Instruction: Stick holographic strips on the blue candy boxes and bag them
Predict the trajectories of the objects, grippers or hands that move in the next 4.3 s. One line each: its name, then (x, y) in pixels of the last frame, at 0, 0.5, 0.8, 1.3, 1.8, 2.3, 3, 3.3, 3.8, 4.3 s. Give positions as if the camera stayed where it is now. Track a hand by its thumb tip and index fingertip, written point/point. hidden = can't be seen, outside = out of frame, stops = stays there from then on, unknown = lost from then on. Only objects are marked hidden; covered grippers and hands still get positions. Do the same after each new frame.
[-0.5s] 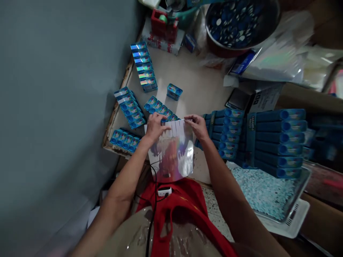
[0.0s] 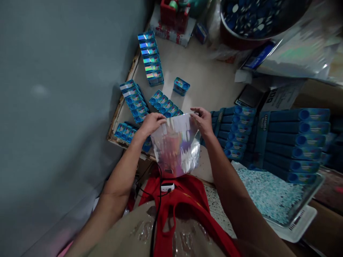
right hand: (191, 114)/(190, 110) (168, 123)/(166, 119) (171, 133)/(166, 127) (172, 131)/(168, 129) (174, 131)/(172, 130) (175, 133)/(170, 129) (173, 132)/(169, 129) stops

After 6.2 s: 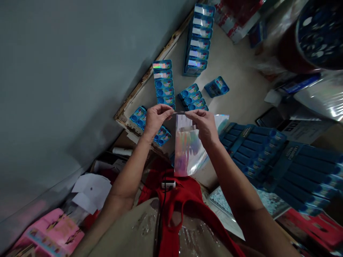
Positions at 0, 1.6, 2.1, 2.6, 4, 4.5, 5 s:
holographic strip: (180, 113) (161, 84) (161, 80) stops
holographic strip: hidden (168, 93) (167, 93) (160, 97) (163, 88) stops
left hand: (176, 110)/(172, 111) (157, 85)/(152, 85) (152, 87)/(153, 95) (155, 93)/(151, 99) (187, 106)/(189, 104) (221, 116)/(222, 115) (222, 115)/(222, 117)

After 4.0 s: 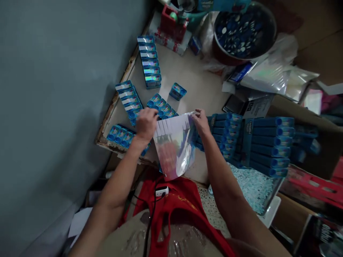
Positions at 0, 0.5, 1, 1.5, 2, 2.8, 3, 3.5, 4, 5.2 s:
left hand: (154, 116)/(155, 114) (186, 116)/(187, 116) (186, 116)/(188, 117) (183, 115)/(184, 116) (180, 114)/(182, 116) (183, 111)/(183, 113) (182, 112)/(183, 113) (181, 112)/(183, 114) (180, 111)/(181, 113) (146, 123)/(146, 125)

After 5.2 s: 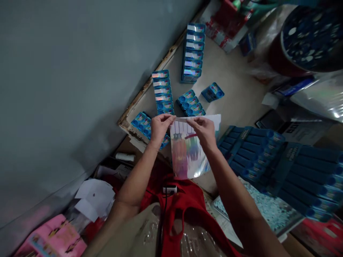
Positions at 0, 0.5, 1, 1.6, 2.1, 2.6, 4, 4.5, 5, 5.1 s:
row of blue candy boxes: (163, 94) (163, 94) (163, 94) (163, 94) (163, 94) (163, 94) (163, 94) (163, 91) (171, 75) (173, 76)
holographic strip: (160, 83) (160, 83) (160, 83) (160, 83) (160, 83) (160, 83) (160, 83) (160, 79) (171, 62) (173, 62)
holographic strip: (161, 91) (161, 91) (161, 91) (161, 91) (161, 91) (161, 91) (161, 91) (162, 87) (168, 71) (171, 71)
holographic strip: (162, 99) (162, 99) (162, 99) (162, 99) (162, 99) (162, 99) (162, 99) (163, 94) (170, 79) (171, 79)
holographic strip: (181, 119) (161, 107) (162, 107) (164, 107) (161, 106) (161, 106) (161, 106) (165, 101) (165, 87) (167, 87)
holographic strip: (191, 136) hidden hidden hidden (170, 114) (163, 118) (165, 115) (166, 108) (163, 94) (166, 95)
left hand: (176, 115)/(174, 118) (153, 106)/(153, 108) (153, 106)/(155, 108) (156, 115)/(156, 114) (154, 112)/(155, 116) (158, 116)/(155, 118) (160, 114)/(158, 110) unknown
right hand: (186, 118)/(189, 124) (167, 105)/(169, 108) (167, 106)/(168, 108) (169, 104)/(174, 105) (168, 107)/(174, 108) (164, 115)/(172, 110) (169, 112)/(172, 107) (166, 109)/(170, 106) (163, 103)/(172, 95) (172, 115)/(175, 107)

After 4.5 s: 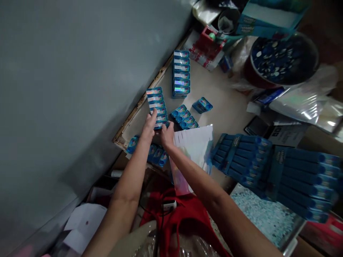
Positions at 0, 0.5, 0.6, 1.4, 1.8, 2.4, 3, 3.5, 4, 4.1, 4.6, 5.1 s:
holographic sticker sheet: (191, 156) (191, 156) (191, 156) (190, 167) (193, 167) (190, 166) (171, 182) (162, 175) (165, 178) (165, 180) (179, 189) (187, 192)
row of blue candy boxes: (158, 109) (164, 96) (166, 97) (166, 97) (166, 94) stops
holographic strip: (154, 99) (163, 85) stops
holographic strip: (156, 105) (161, 91) (164, 91) stops
holographic strip: (158, 111) (163, 98) stops
holographic strip: (160, 118) (160, 105) stops
holographic strip: (161, 124) (158, 111) (161, 112) stops
right hand: (162, 125)/(165, 121) (159, 120)/(166, 112) (168, 131)/(170, 123) (206, 144)/(208, 140) (214, 153)/(211, 156) (207, 146)/(204, 147) (173, 115)/(178, 102) (179, 123)/(182, 112) (189, 174)/(186, 161) (190, 180)/(187, 165) (202, 191)/(201, 179) (206, 180)/(204, 179)

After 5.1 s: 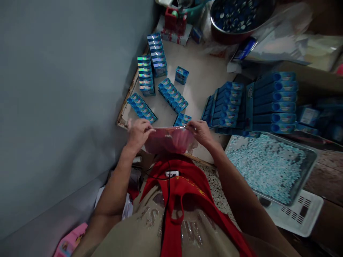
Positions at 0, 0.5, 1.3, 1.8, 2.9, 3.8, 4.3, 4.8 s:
holographic sticker sheet: (170, 139) (171, 140) (181, 136) (184, 134) (183, 128) stops
holographic strip: hidden hidden hidden hidden hidden (176, 80) (172, 78) (167, 79)
holographic strip: hidden hidden hidden hidden hidden (186, 89) (181, 84) hidden
left hand: (155, 128)/(152, 129) (166, 128)/(167, 130) (164, 120)/(165, 123) (163, 121)/(166, 122) (165, 119)/(166, 121) (166, 75)/(163, 77) (170, 80)/(168, 84) (164, 78)/(162, 81)
right hand: (185, 128)/(184, 129) (175, 127)/(175, 130) (190, 111)/(190, 104) (166, 125)/(162, 119) (168, 128)/(169, 130) (180, 77)/(184, 81) (173, 73)/(177, 78) unknown

